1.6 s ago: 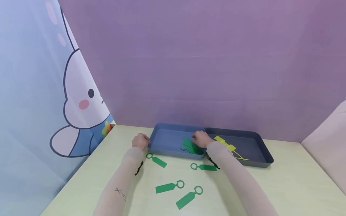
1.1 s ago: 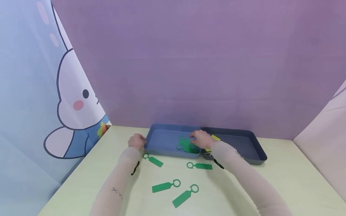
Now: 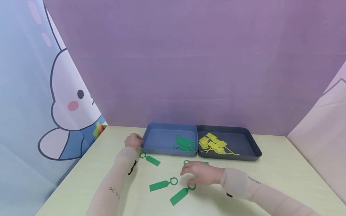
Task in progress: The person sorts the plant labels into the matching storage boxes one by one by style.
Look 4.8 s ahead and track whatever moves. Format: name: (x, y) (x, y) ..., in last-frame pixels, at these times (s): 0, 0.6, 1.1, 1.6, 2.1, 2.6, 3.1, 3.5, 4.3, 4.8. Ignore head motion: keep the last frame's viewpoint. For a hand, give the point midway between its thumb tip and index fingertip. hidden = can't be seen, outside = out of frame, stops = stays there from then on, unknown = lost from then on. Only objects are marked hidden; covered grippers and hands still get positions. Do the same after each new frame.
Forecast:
green ring-top plant label: (182, 194) (181, 194) (180, 193) (181, 192) (182, 187) (181, 163) (177, 146) (170, 142) (166, 147) (166, 147)
right hand: (183, 180) (177, 198) (176, 197) (178, 196) (179, 189) (177, 164) (173, 148) (166, 144) (163, 148) (163, 148)

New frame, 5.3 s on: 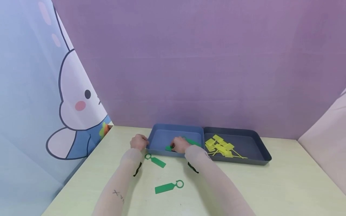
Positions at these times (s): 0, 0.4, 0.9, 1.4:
right hand: (169, 150) (169, 148) (174, 147) (182, 152)

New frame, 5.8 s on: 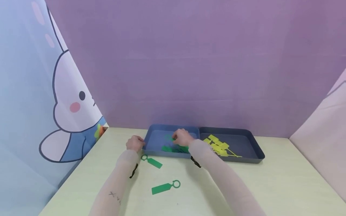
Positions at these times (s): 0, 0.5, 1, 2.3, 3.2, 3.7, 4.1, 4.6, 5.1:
green ring-top plant label: (175, 139) (170, 144) (170, 145) hidden (175, 147) stops
right hand: (171, 140) (167, 146) (168, 147) (162, 146) (158, 181) (158, 192) stops

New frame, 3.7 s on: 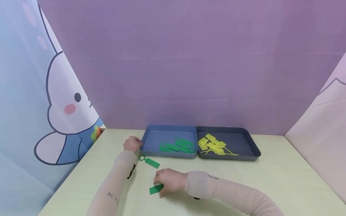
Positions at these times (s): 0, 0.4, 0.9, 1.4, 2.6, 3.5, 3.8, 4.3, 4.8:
green ring-top plant label: (161, 187) (161, 187) (161, 188) (162, 190) (173, 154) (174, 139) (174, 138) (172, 140) (170, 140)
right hand: (155, 192) (156, 192) (157, 192) (157, 193) (167, 155) (170, 139) (170, 140) (169, 142) (167, 142)

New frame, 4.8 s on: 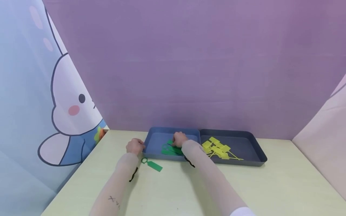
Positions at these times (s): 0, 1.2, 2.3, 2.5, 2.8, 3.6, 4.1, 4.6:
right hand: (171, 144) (168, 141) (159, 162) (157, 164) (155, 165) (152, 169) (153, 171) (153, 173)

